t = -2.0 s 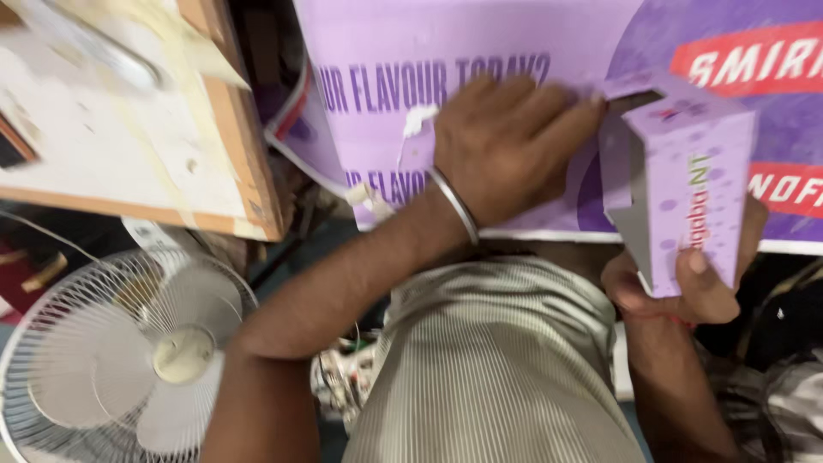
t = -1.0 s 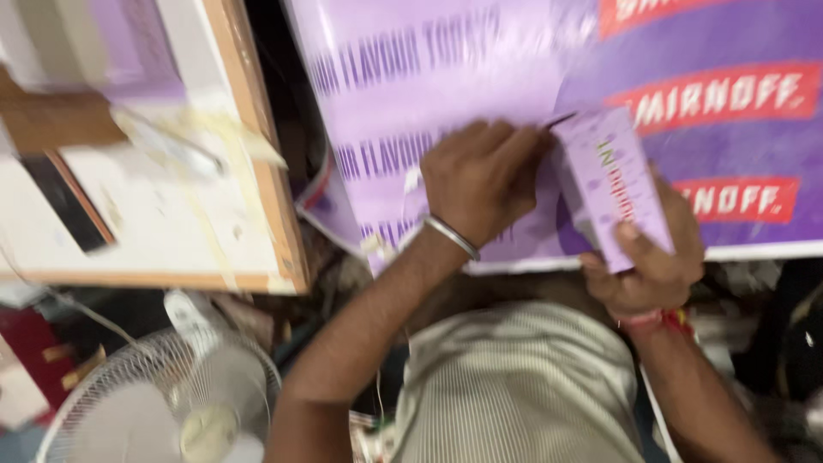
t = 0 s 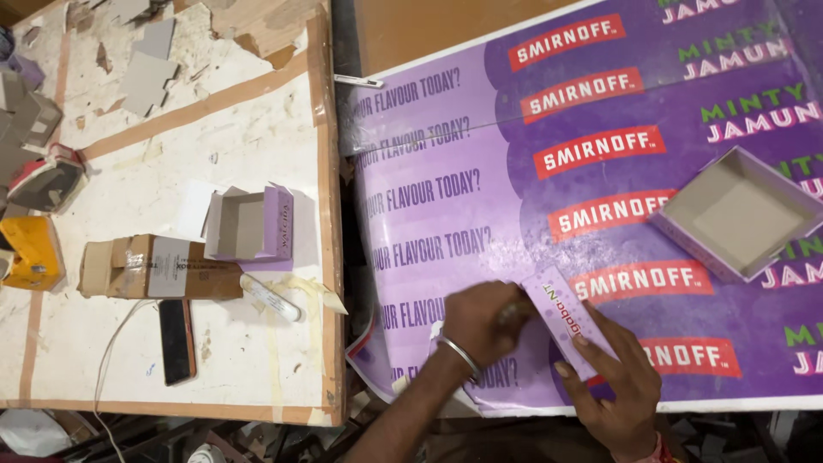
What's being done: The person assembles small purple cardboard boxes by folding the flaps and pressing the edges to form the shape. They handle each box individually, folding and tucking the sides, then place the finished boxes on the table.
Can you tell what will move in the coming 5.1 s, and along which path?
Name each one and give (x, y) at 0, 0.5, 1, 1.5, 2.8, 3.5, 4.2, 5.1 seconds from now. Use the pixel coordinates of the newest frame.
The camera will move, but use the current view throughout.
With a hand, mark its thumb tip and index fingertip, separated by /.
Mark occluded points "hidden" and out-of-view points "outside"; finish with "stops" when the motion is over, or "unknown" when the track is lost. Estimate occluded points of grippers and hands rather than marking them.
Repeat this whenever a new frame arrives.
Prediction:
small purple cardboard box: (566, 328) (584, 291) (562, 296) (565, 297) (545, 296) (543, 296) (589, 304) (576, 300)
flat tape-wrapped creasing tool: (512, 311) (506, 286) (474, 263) (477, 262) (485, 258) (486, 257) (489, 258) (492, 260)
left hand: (530, 310)/(521, 304) (510, 288)/(499, 282) (483, 260)/(471, 257) (486, 258)/(475, 255) (493, 258)/(482, 251) (494, 258)/(483, 250) (498, 258)/(485, 252) (501, 258)/(488, 250)
right hand: (554, 360)/(576, 334) (598, 325)/(636, 290) (586, 321)/(613, 281) (588, 320)/(615, 280) (565, 314)/(590, 274) (564, 315)/(586, 275) (570, 345)/(675, 303) (594, 304)/(628, 278)

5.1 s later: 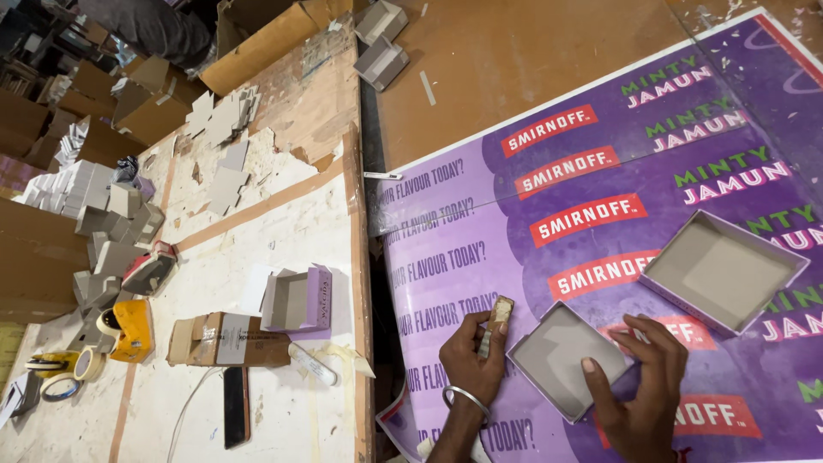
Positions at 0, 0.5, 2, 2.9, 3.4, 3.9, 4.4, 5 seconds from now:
right hand: (586, 364)/(612, 337) (572, 362)/(584, 336) (574, 361)/(581, 341) stops

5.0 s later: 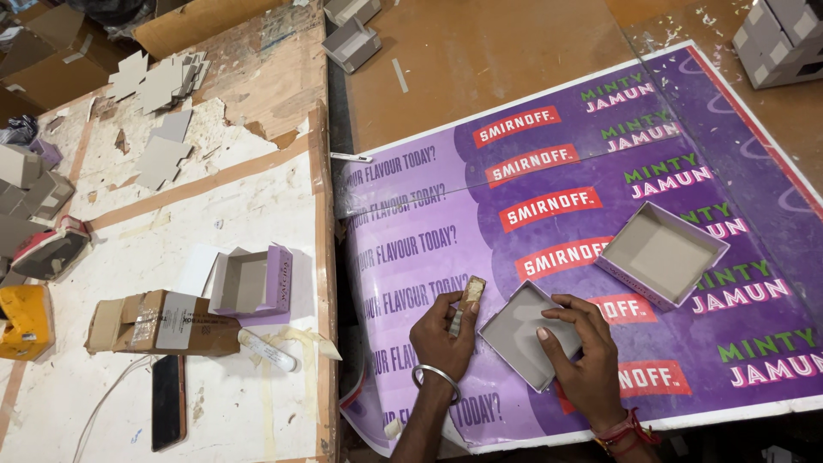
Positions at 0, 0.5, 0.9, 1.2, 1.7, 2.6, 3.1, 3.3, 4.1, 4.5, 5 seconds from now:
small purple cardboard box: (531, 334) (525, 335) (525, 335) (525, 335) (525, 335) (536, 334) (534, 335) (534, 334) (536, 355) (476, 276) hidden
left hand: (474, 304)/(462, 296) (474, 304)/(463, 298) (474, 303)/(462, 296) (473, 303)/(461, 295) (472, 302)/(461, 294) (471, 297)/(463, 290) (475, 299)/(465, 292) (474, 300)/(464, 292) (462, 304)/(451, 294) (446, 306)/(443, 295) (459, 304)/(450, 295)
right hand: (541, 333)/(547, 316) (544, 360)/(574, 301) (509, 419)/(505, 338) outside outside (587, 345)/(590, 336) (589, 337)/(591, 327) (587, 334)/(588, 324) (556, 335)/(542, 316) (534, 264)/(524, 249) (596, 297)/(627, 262)

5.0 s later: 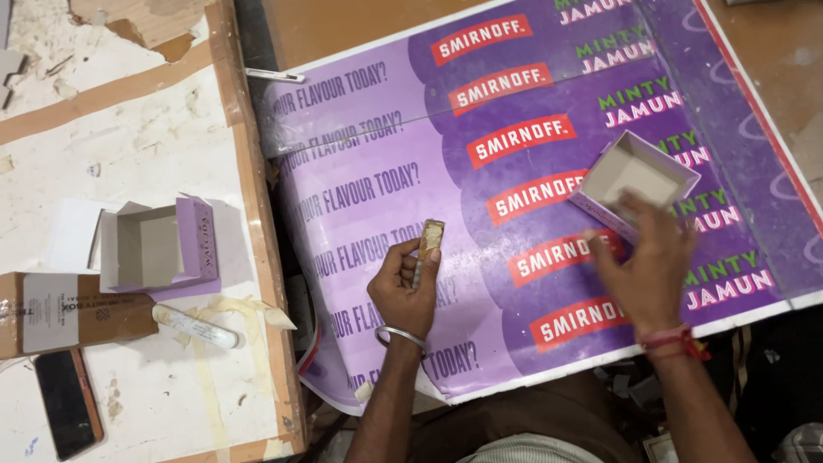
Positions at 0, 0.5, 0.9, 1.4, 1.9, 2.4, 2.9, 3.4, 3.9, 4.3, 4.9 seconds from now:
small purple cardboard box: (635, 184) (507, 309) (507, 310) (510, 316) (528, 332) (534, 343) (532, 343) (499, 279) (507, 286) (523, 285) (525, 280)
flat tape-wrapped creasing tool: (427, 250) (428, 252) (439, 255) (440, 254) (438, 250) (436, 244) (437, 244) (434, 246) (456, 261) (466, 269) hidden
left hand: (435, 252)/(423, 242) (436, 253)/(424, 245) (447, 256)/(432, 246) (449, 254)/(433, 245) (445, 251)/(431, 241) (444, 245)/(429, 235) (444, 243)/(430, 235) (441, 247)/(428, 238) (460, 261)/(450, 247) (474, 272)/(465, 254) (496, 313)/(504, 300)
right hand: (578, 235)/(612, 197) (544, 283)/(553, 257) (538, 284)/(537, 264) (525, 283)/(511, 276) (513, 284)/(514, 277) (519, 300)/(515, 295) (521, 302)/(517, 297) (537, 287)/(533, 238) (527, 336)/(518, 244) (529, 339)/(502, 271) (526, 327)/(491, 280)

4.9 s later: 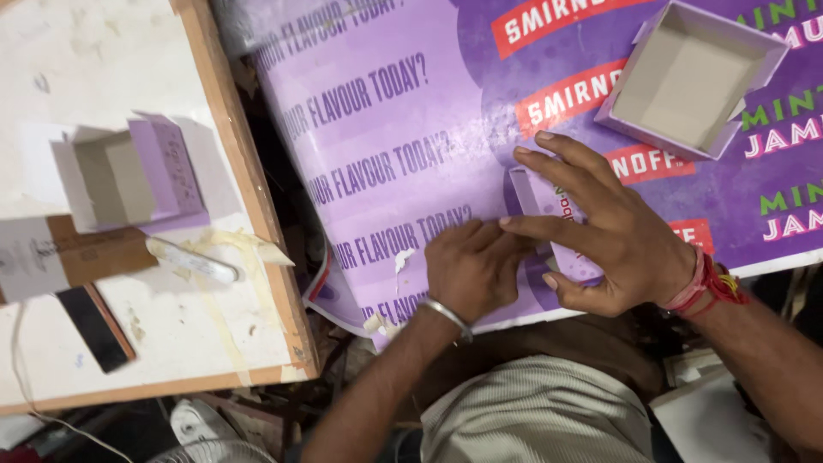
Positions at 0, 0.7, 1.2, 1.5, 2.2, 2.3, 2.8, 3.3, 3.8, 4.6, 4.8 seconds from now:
small purple cardboard box: (556, 224) (554, 193) (557, 190) (560, 183) (574, 162) (575, 167) (577, 185) (578, 198) (573, 195) (555, 185) (567, 200)
flat tape-wrapped creasing tool: hidden hidden hidden (550, 219) (558, 211) (562, 214) (506, 191) (543, 208) (531, 216) (511, 228) (534, 218)
left hand: (517, 251)/(528, 238) (525, 231)/(530, 223) (524, 221)/(525, 215) (530, 237)/(532, 229) (543, 233)/(546, 212) (539, 232)/(555, 210) (513, 192)/(511, 180) (525, 222)/(538, 207) (518, 210)/(528, 196) (518, 224)/(518, 208) (528, 232)/(536, 219)
right hand: (551, 276)/(512, 224) (546, 243)/(503, 200) (522, 213)/(507, 155) (538, 259)/(540, 172) (517, 152)/(506, 130) (517, 152)/(508, 135) (514, 173)/(504, 164) (518, 191)/(504, 177) (521, 190)/(508, 176) (520, 217)/(509, 155) (480, 193)/(481, 170)

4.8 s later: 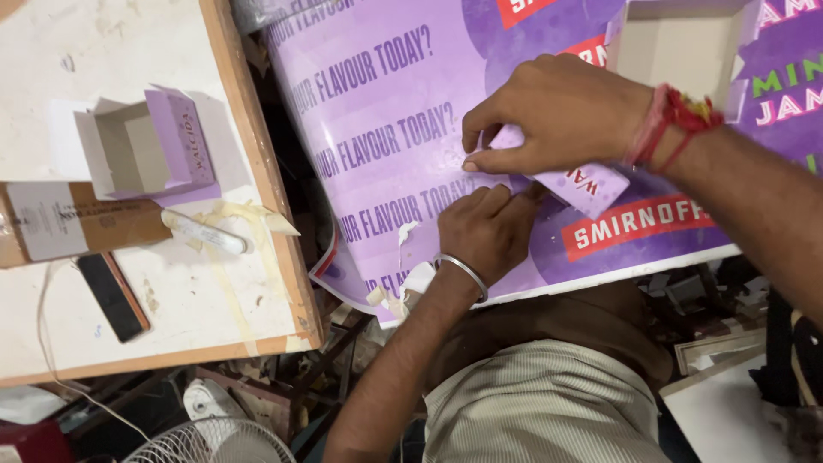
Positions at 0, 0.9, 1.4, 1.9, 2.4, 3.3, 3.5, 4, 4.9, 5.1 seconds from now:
small purple cardboard box: (566, 170) (549, 161) (575, 337) hidden hidden hidden hidden hidden hidden hidden
small purple cardboard box: (679, 54) (679, 54) (679, 54) (679, 54) (547, 175) (518, 241) (515, 245) (511, 244) (522, 242) (520, 243)
flat tape-wrapped creasing tool: (535, 193) (538, 209) (369, 151) (394, 161) (396, 164) (435, 178) (465, 175) (464, 173) (449, 171) (449, 169)
left hand: (529, 207)/(537, 193) (522, 216)/(531, 194) (381, 165)/(364, 148) (401, 171)/(382, 152) (403, 172)/(383, 155) (437, 180)/(428, 163) (458, 188)/(454, 168) (457, 186)/(453, 165) (447, 184)/(437, 163) (446, 183)/(438, 162)
right hand: (479, 162)/(482, 142) (469, 140)/(483, 131) (519, 304)/(468, 284) (558, 87)/outside (513, 254)/(509, 202) (540, 205)/(540, 191) (533, 208)/(532, 202) (535, 249)/(545, 213) (535, 187)/(533, 183) (517, 193)/(524, 186)

